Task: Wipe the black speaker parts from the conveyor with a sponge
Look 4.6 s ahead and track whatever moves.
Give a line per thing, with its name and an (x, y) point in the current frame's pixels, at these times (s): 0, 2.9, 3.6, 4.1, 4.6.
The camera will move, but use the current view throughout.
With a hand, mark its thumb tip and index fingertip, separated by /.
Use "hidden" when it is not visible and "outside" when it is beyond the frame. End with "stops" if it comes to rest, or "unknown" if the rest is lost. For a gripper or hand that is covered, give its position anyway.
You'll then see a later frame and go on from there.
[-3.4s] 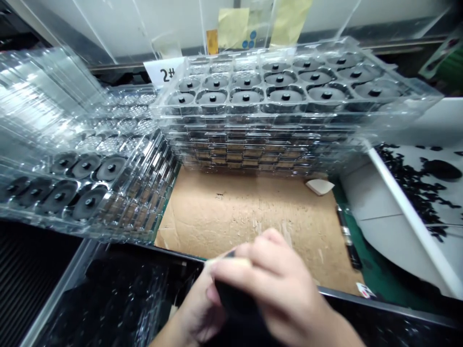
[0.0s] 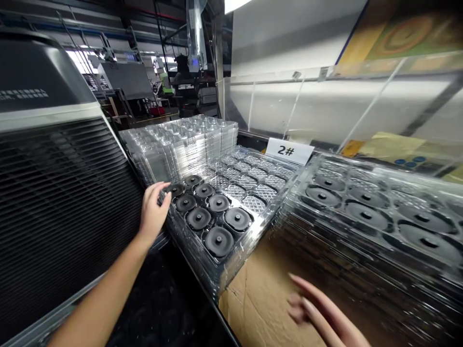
partly filled clear plastic tray: (231, 198) (373, 206) stops
full clear tray of speaker parts: hidden (227, 192) (226, 191) (227, 192) (221, 200)
left hand: (172, 193)/(169, 184) (177, 238)/(176, 233) (173, 233)/(178, 226) (183, 212)/(186, 209) (180, 227)/(172, 218)

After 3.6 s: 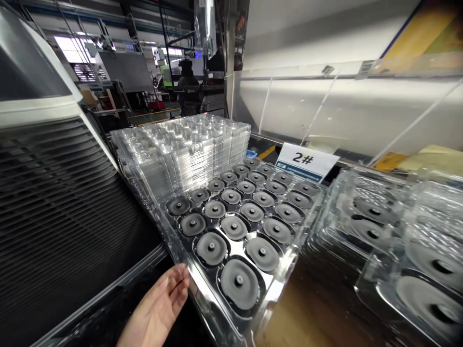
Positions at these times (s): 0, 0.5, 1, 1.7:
full clear tray of speaker parts: (240, 214) (240, 214) (234, 226) (240, 217)
left hand: (174, 279)/(180, 266) (188, 249)/(191, 239) (184, 278)/(173, 249) (192, 261)/(187, 241)

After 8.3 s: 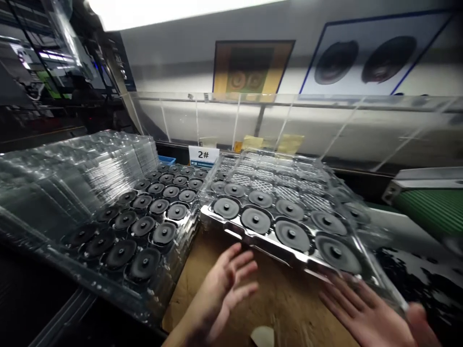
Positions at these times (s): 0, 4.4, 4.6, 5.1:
black oval speaker part: hidden hidden (255, 322) outside
left hand: (228, 276)/(239, 248) outside (218, 331)/(221, 310) outside/(274, 322)

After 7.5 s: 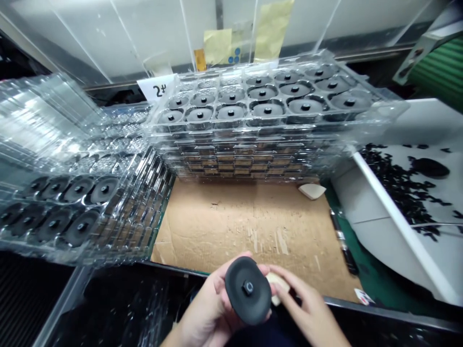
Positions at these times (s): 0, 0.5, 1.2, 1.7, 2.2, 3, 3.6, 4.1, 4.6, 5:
white triangular sponge: (277, 285) (219, 306) (256, 278) (222, 278) (224, 314) (231, 287) (247, 308) (261, 328) (272, 289) (278, 294)
black oval speaker part: (248, 290) (239, 285) (226, 278) (236, 305) (237, 335) (252, 331) (239, 283) (251, 295) (262, 315) (241, 312)
right hand: (277, 284)/(266, 270) (248, 319)/(225, 298) (258, 268)/(251, 263) (236, 290)/(217, 275) (259, 326)/(227, 310) (290, 325)/(259, 298) (268, 273)/(257, 266) (268, 321)/(242, 307) (302, 329)/(262, 298) (268, 280)/(255, 270)

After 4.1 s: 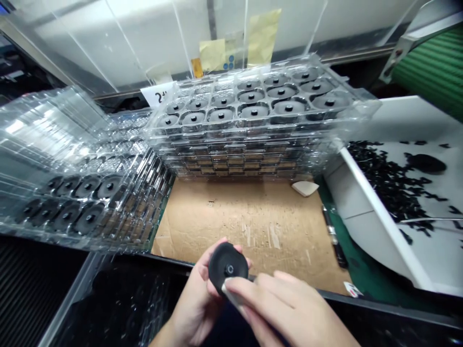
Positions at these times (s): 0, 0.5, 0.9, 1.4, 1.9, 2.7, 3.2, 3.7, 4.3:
white triangular sponge: (231, 292) (242, 261) (249, 266) (257, 272) (215, 264) (204, 282) (230, 265) (197, 250) (186, 258)
black oval speaker part: (229, 270) (236, 284) (218, 281) (241, 290) (235, 288) (211, 270) (221, 280) (218, 285) (214, 291)
left hand: (229, 273)/(231, 242) (221, 293)/(239, 254) (195, 281)/(223, 249) (231, 290)/(245, 254) (227, 290)/(243, 255) (202, 273)/(216, 246) (202, 293)/(224, 253) unknown
right hand: (239, 287)/(218, 276) (262, 289)/(234, 268) (255, 267)/(245, 259) (258, 272)/(232, 267) (257, 278)/(227, 271) (217, 285)/(198, 274) (244, 284)/(226, 268) (224, 261)/(209, 255) (223, 263)/(202, 255)

